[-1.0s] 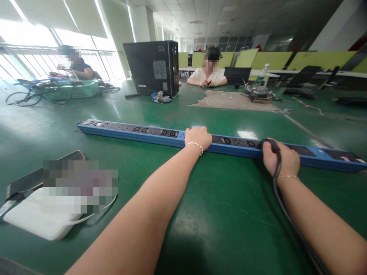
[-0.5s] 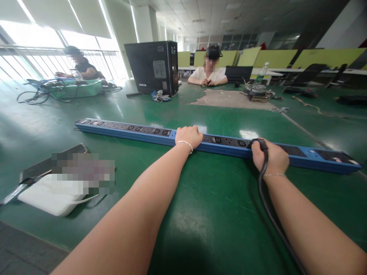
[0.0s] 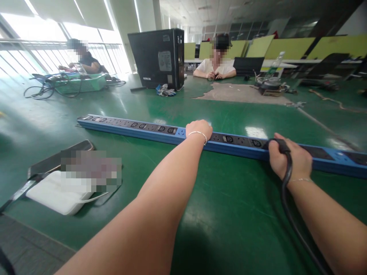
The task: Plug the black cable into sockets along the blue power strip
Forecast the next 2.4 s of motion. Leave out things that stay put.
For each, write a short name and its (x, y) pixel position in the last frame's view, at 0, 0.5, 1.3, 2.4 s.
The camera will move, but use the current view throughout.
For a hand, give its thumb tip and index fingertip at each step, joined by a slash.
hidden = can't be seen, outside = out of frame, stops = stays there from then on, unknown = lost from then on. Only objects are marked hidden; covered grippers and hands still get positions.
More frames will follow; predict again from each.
black power cable with plug: (281, 145) (286, 147) (261, 139) (227, 134)
right hand: (273, 143)/(275, 135) (275, 144)/(273, 138) (255, 135)/(251, 131) (221, 129)/(222, 128)

